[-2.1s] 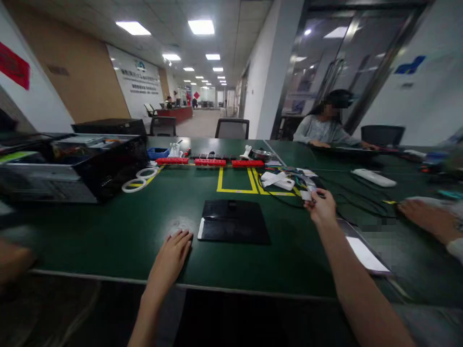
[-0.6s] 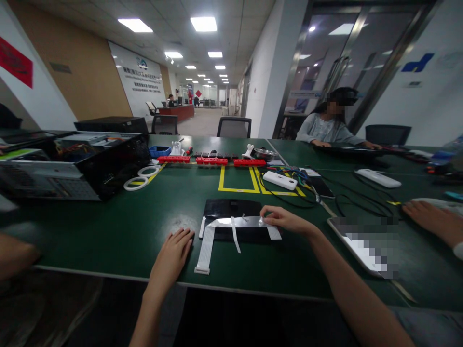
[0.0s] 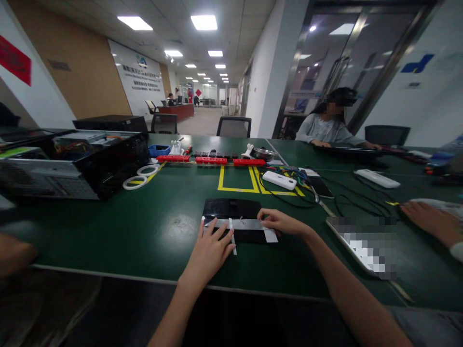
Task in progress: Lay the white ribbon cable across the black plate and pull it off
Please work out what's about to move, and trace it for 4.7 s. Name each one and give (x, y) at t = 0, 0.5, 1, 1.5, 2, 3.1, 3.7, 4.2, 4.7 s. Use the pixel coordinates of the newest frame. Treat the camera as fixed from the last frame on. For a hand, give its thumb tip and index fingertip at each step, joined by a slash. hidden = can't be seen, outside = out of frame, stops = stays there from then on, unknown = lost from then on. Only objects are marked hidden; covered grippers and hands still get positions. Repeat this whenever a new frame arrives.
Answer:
white flat ribbon cable: (231, 224) (231, 224) (231, 225) (230, 224) (231, 216) (307, 178) (296, 175) hidden hidden
left hand: (234, 245)/(236, 230) (236, 242)/(236, 233) (236, 243)/(236, 232) (186, 237)/(188, 228) (186, 240)/(190, 231) unknown
right hand: (260, 224)/(260, 222) (260, 225)/(260, 223) (260, 225)/(260, 224) (260, 224)/(259, 223) (263, 217)/(262, 215) (312, 200)/(315, 197) (307, 188)/(303, 180) unknown

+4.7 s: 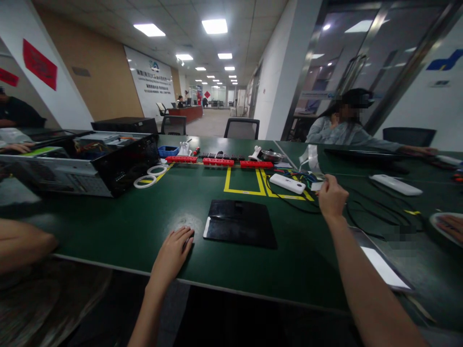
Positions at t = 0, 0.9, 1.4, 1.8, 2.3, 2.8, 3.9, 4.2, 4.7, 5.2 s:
white flat ribbon cable: hidden (235, 223) (237, 225) (237, 226) (236, 225) (236, 225) (275, 168) (308, 184) (302, 179) (290, 176)
left hand: (192, 239)/(196, 231) (191, 237)/(195, 229) (241, 245)/(243, 230) (240, 243)/(241, 233) (203, 236)/(205, 225) (189, 240)/(192, 232) stops

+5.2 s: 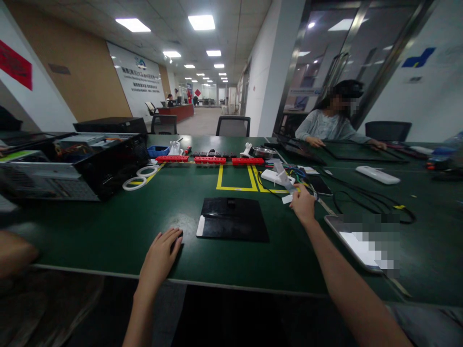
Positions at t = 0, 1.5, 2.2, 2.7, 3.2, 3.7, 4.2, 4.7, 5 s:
white flat ribbon cable: (279, 171) (229, 224) stops
left hand: (181, 239)/(184, 231) (181, 239)/(184, 231) (231, 240)/(232, 224) (238, 240)/(236, 224) (239, 239)/(236, 229) (222, 233)/(223, 220) (191, 237)/(194, 229) stops
right hand: (295, 191)/(292, 185) (260, 217)/(256, 216) (257, 221)/(253, 219) (257, 220)/(254, 219) (258, 221)/(254, 221) (258, 222)/(255, 221) (258, 222)/(255, 221) (258, 219)/(255, 219) (258, 217)/(254, 216)

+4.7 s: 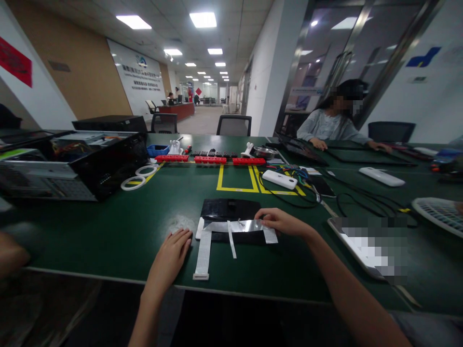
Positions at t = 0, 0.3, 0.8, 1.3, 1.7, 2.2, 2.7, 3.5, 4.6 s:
white flat ribbon cable: (229, 227) (229, 225) (275, 162) (284, 171) (292, 164) (274, 160) (233, 221) (229, 224) (229, 225)
left hand: (190, 241)/(194, 232) (190, 241)/(194, 232) (190, 241)/(194, 233) (190, 241)/(194, 233) (190, 241)/(194, 233) (189, 241)/(194, 233) (189, 240)/(194, 233) (235, 243)/(236, 231) (199, 239)/(202, 227)
right hand: (260, 223)/(256, 222) (260, 220)/(256, 219) (296, 185)/(297, 180) (294, 194)/(296, 191) (304, 186)/(305, 179) (301, 190)/(297, 183) (264, 221)/(258, 219) (258, 224)/(255, 223) (259, 225)/(255, 223)

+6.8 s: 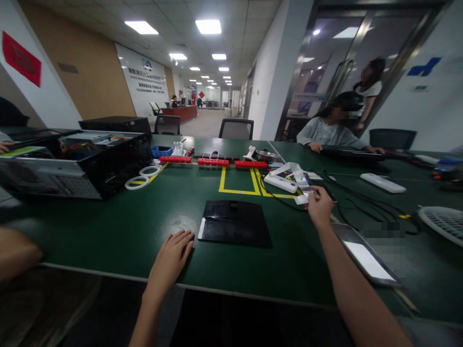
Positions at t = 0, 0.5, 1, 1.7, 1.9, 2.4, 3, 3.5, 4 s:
white flat ribbon cable: (295, 172) (267, 178) (233, 230) (230, 226) (231, 227) (231, 228) (231, 228) (231, 228) (249, 189)
left hand: (192, 243)/(196, 234) (192, 243)/(196, 234) (192, 243)/(196, 234) (211, 242)/(215, 229) (235, 247)/(237, 230) (237, 247)/(238, 234) (232, 243)/(234, 226) (198, 244)/(201, 233) (198, 244)/(201, 234)
right hand: (309, 194)/(309, 187) (298, 200)/(297, 196) (266, 224)/(262, 224) (260, 226)/(256, 225) (260, 226)/(256, 225) (261, 228)/(256, 226) (261, 228)/(256, 227) (261, 228)/(257, 227) (279, 201)/(277, 197)

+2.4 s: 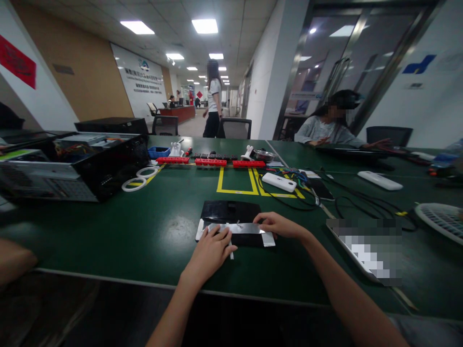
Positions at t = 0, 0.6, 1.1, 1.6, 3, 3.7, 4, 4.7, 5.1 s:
white flat ribbon cable: (229, 228) (229, 229) (228, 228) (246, 189) (284, 180) (282, 178) (275, 155) (227, 227) (229, 228)
left hand: (235, 247)/(236, 234) (230, 244)/(232, 226) (196, 246)/(199, 235) (195, 245)/(199, 235) (194, 245)/(198, 235) (195, 245)/(198, 235) (195, 245)/(198, 235) (190, 248)/(198, 237) (194, 245)/(198, 235)
right hand: (258, 228)/(254, 226) (258, 228)/(254, 226) (259, 228)/(255, 226) (276, 201)/(274, 197) (299, 193)/(295, 187) (293, 188)/(290, 182) (289, 173)/(285, 165) (262, 225)/(257, 223) (260, 229)/(257, 227)

